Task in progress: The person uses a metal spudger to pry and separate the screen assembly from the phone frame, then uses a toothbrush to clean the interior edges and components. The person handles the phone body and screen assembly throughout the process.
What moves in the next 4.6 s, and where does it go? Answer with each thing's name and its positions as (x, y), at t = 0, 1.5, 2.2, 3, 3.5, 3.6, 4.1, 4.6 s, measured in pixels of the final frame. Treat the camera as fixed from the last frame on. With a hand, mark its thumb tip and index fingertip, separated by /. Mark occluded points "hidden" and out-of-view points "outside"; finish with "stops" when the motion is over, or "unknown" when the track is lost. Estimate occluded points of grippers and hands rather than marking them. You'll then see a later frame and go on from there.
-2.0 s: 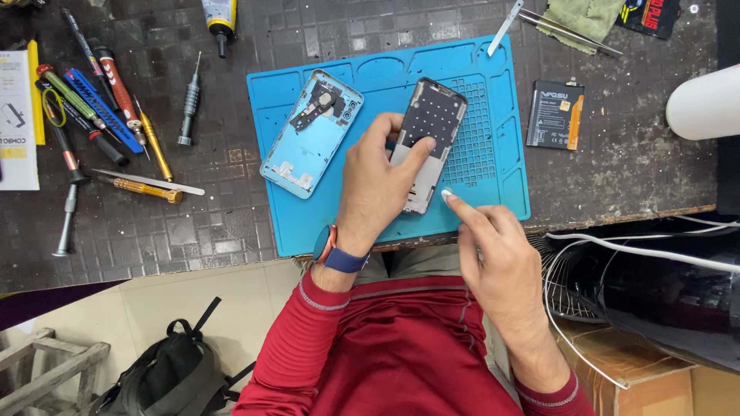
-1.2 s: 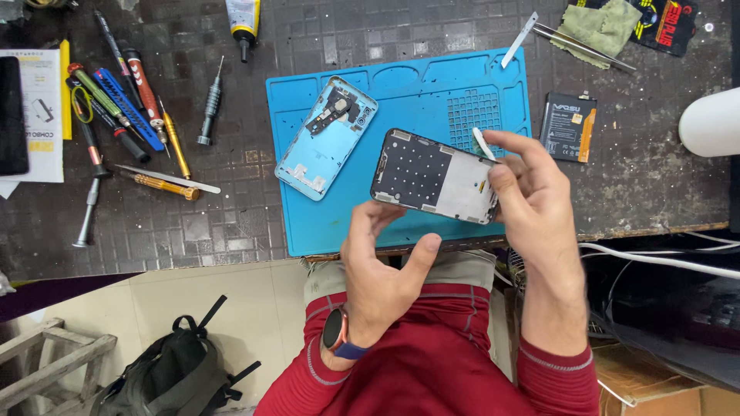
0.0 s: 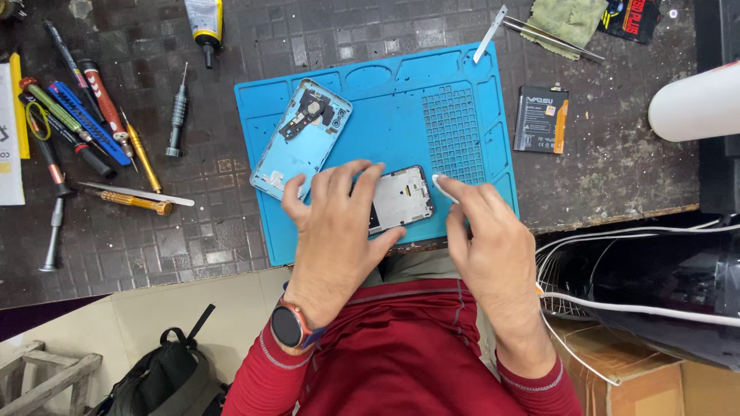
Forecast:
black and silver phone frame: (379, 203) (392, 205) stops
left hand: (400, 234)/(377, 168) (414, 226)/(408, 170) (418, 230)/(414, 172) stops
right hand: (457, 208)/(443, 179) (439, 200)/(424, 169) (443, 207)/(425, 172) (441, 199)/(426, 174) (450, 203)/(434, 180) (447, 203)/(431, 178) (449, 207)/(431, 177) (445, 197)/(426, 168)

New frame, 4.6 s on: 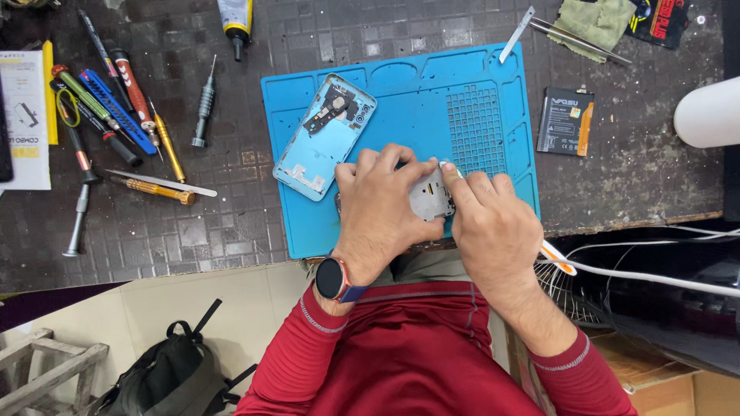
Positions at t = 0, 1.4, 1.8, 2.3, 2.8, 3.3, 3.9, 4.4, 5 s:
black and silver phone frame: (413, 196) (410, 198) (411, 196) (410, 199) (410, 197) (409, 197) (408, 198) (393, 220) (398, 234)
orange and white toothbrush: (509, 220) (516, 228) (525, 272) (522, 264) (505, 227) (501, 220) (511, 262) (530, 254) (479, 274)
left hand: (437, 228)/(433, 168) (437, 226)/(431, 168) (439, 226)/(431, 165) (438, 225)/(429, 169) (437, 227)/(429, 168) (436, 227)/(430, 167) (435, 225)/(426, 169) (425, 202)/(401, 174) (429, 193)/(410, 175)
right hand: (464, 194)/(447, 164) (472, 198)/(456, 178) (477, 243)/(462, 214) (481, 242)/(458, 212) (468, 205)/(448, 179) (463, 196)/(447, 173) (482, 229)/(476, 206) (510, 228)/(508, 198) (444, 274)/(420, 255)

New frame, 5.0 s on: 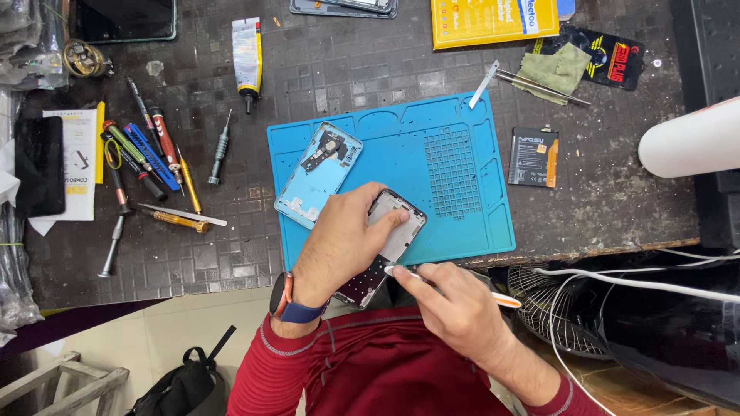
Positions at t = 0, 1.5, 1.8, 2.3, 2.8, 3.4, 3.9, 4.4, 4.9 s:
black and silver phone frame: (379, 247) (385, 231) stops
orange and white toothbrush: (453, 284) (484, 259) (466, 264) (463, 251) (454, 246) (458, 272) (459, 284) (468, 239) (579, 100)
left hand: (404, 211)/(390, 197) (388, 181)/(368, 182) (381, 178)/(366, 182) (384, 179)/(367, 182) (382, 178)/(366, 180) (383, 178)/(366, 181) (381, 178)/(367, 180) (383, 177)/(368, 179) (383, 178)/(368, 185)
right hand: (424, 286)/(399, 266) (463, 242)/(452, 215) (433, 248)/(418, 222) (428, 237)/(411, 208) (425, 234)/(407, 202) (428, 255)/(410, 219) (429, 266)/(413, 230) (436, 216)/(420, 193) (568, 77)/(566, 55)

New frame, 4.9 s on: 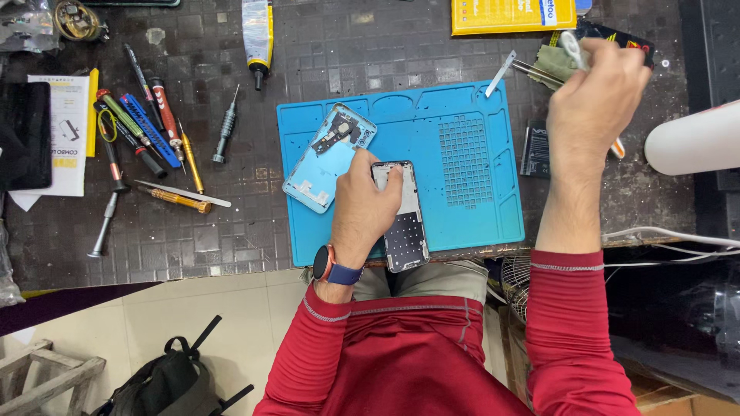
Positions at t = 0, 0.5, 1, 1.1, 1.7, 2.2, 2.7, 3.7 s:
black and silver phone frame: (401, 216) (410, 210) (410, 191) (418, 194) stops
flat metal spudger blade: (501, 74) (499, 80) (499, 75) (473, 112) (435, 159) (442, 171) (439, 170) hidden
left hand: (398, 167)/(381, 174) (392, 167)/(373, 151) (382, 201)/(372, 182) (403, 217)/(380, 195) (423, 241)/(394, 189) (420, 245)/(399, 189) stops
right hand: (586, 71)/(586, 48) (509, 86)/(500, 79) (508, 90)/(510, 87) (480, 128)/(481, 119) (439, 170)/(439, 159) (446, 181)/(449, 174) (438, 175)/(443, 171) (424, 187)/(427, 181)

